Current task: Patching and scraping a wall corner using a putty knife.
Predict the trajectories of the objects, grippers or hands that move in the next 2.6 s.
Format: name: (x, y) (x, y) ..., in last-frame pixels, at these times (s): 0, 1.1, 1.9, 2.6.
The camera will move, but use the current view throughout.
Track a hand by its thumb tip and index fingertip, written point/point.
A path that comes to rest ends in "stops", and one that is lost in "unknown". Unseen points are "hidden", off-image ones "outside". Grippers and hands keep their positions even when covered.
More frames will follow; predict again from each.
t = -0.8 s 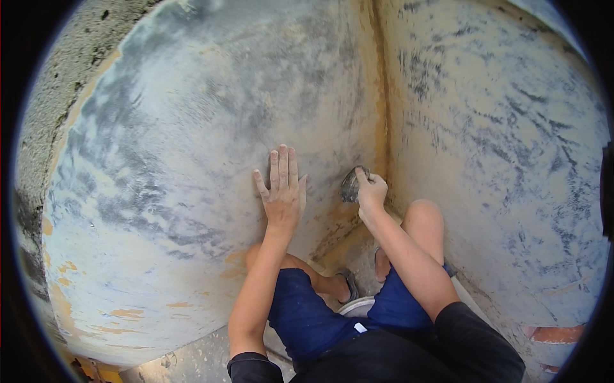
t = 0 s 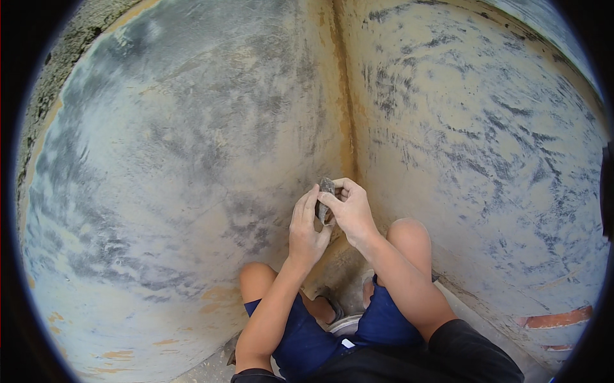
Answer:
worn gray folded sandpaper: (326, 199) (340, 173) (338, 53) (336, 77)
left hand: (328, 222)/(317, 186) (338, 208)/(322, 174) (297, 185)/(283, 166) unknown
right hand: (322, 193)/(324, 189) (341, 164)/(332, 161) (322, 56)/(328, 39) (331, 88)/(331, 67)

